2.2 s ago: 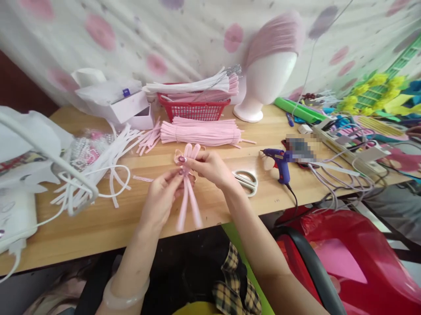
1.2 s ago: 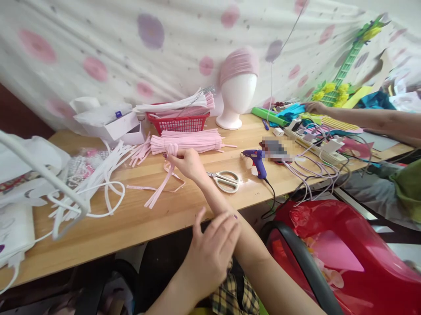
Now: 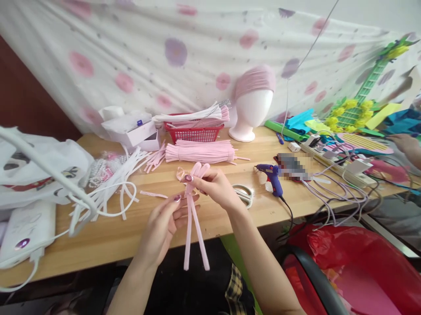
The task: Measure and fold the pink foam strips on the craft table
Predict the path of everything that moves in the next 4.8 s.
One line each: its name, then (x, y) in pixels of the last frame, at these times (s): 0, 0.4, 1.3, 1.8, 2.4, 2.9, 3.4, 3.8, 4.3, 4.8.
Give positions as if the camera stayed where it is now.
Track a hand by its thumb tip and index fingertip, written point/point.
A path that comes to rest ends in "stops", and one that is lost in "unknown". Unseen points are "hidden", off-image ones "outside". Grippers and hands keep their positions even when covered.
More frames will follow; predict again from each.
folded pink strip piece: (192, 199) (190, 206) (195, 205) (193, 207) (191, 220) (191, 217) (191, 220) (184, 217) (184, 217) (189, 219)
left hand: (182, 198)/(187, 194) (190, 196)/(193, 192) (197, 194)/(201, 197) (194, 197)/(199, 202) (192, 204)/(196, 216) (191, 202)/(198, 203) (193, 206)/(197, 217) (187, 203)/(192, 207) (188, 206)/(193, 213) (193, 209)/(199, 223)
right hand: (186, 178)/(186, 189) (182, 189)/(183, 196) (179, 184)/(185, 191) (194, 181)/(192, 186) (194, 178)/(190, 178) (187, 195)/(191, 193) (193, 179)/(193, 167) (181, 201)/(177, 197) (173, 197)/(174, 208) (173, 196)/(174, 200)

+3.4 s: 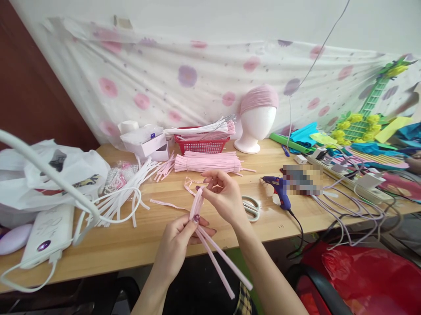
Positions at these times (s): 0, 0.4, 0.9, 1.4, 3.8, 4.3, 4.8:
folded pink strip piece: (200, 229) (194, 225) (194, 225) (199, 228) (223, 189) stops
left hand: (202, 215)/(205, 226) (197, 212)/(201, 216) (198, 214)/(202, 222) (202, 218)/(208, 232) (179, 208)/(185, 212) (181, 212)/(185, 215) (181, 213)/(186, 215)
right hand: (203, 189)/(202, 177) (192, 209)/(188, 205) (186, 204)/(185, 215) (185, 204)/(184, 208) (218, 151)/(208, 152) (200, 159)/(200, 156) (203, 158)/(204, 154)

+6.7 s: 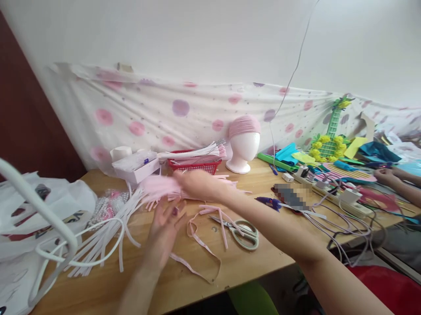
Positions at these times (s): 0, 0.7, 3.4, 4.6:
large loose bunch of pink strips: (181, 185) (171, 212) (218, 218) (241, 234)
left hand: (176, 205)/(175, 195) (145, 224)/(150, 220) unknown
right hand: (179, 192)/(173, 190) (313, 172)/(304, 164) (200, 213)/(199, 204) (219, 213)/(210, 224)

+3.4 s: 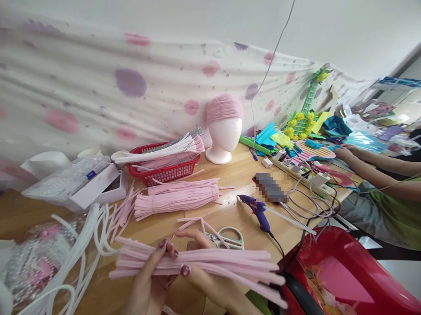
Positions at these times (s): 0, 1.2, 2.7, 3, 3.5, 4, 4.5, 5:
large loose bunch of pink strips: (197, 264) (227, 269) (235, 245) (236, 230) (230, 218) (215, 218) (206, 218) (211, 215)
right hand: (171, 273)/(171, 242) (198, 257)/(189, 268) (181, 239)/(177, 246) (189, 234)/(184, 240) (192, 228)/(191, 227) (190, 237)/(186, 223) (181, 245)/(182, 236) (189, 229)/(189, 224)

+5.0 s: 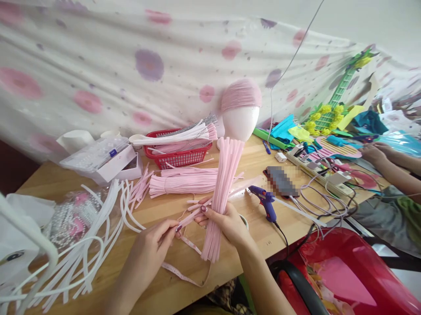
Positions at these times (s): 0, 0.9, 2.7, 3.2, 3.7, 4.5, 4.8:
large loose bunch of pink strips: (221, 198) (213, 199) (157, 185) (153, 183) (189, 176) stops
left hand: (174, 227)/(181, 229) (185, 220)/(189, 224) (171, 216)/(164, 216) (166, 212)/(162, 205) (174, 183)/(175, 175) (166, 200)/(167, 202) (138, 209)/(140, 204)

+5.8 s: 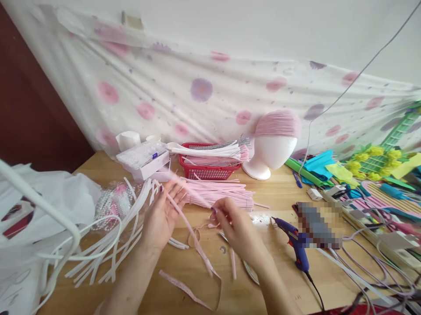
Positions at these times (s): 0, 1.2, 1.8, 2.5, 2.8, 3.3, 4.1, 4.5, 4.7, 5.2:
small handful of pink strips: (185, 224) (183, 231) (161, 249) (157, 242) (159, 252) (144, 247) (154, 248) (155, 243) (152, 245) (155, 244)
left hand: (166, 186)/(174, 178) (164, 192)/(168, 197) (129, 195)/(132, 208) (142, 199)/(137, 226) (147, 203)/(140, 224) (128, 204)/(121, 235) (151, 202)/(154, 208) (134, 202)/(123, 236) (132, 202)/(121, 234) (146, 203)/(133, 229)
right hand: (218, 208)/(214, 212) (207, 216)/(202, 219) (210, 195)/(209, 193) (198, 200)/(198, 203) (205, 188)/(205, 185) (200, 193)/(198, 196) (196, 193)/(198, 195) (205, 187)/(204, 184) (203, 188)/(204, 183) (207, 181)/(206, 179)

